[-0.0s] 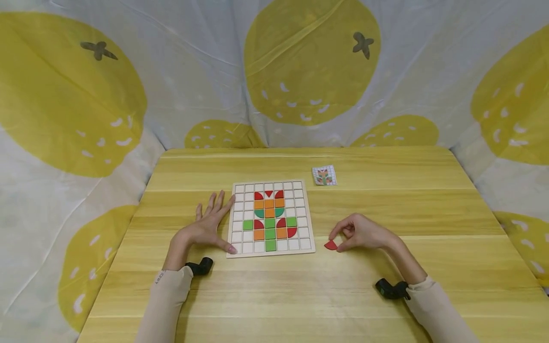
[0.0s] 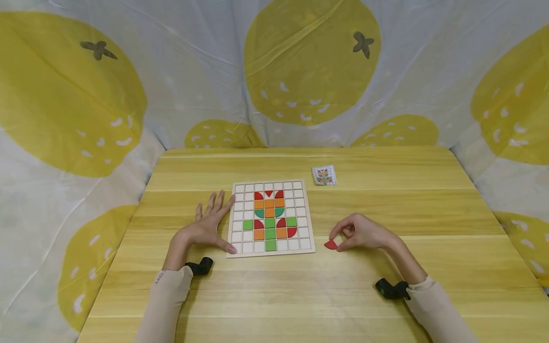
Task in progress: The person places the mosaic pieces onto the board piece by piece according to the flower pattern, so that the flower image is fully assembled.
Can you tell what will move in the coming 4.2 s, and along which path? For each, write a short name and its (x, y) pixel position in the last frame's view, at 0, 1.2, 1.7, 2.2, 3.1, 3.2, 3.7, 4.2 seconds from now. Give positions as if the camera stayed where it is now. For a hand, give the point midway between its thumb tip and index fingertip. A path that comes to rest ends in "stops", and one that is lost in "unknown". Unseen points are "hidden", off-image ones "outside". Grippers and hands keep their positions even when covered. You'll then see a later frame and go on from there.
red quarter-circle mosaic piece: (330, 245) (255, 235) (245, 236) stops
right hand: (329, 247) (252, 237) (242, 239) stops

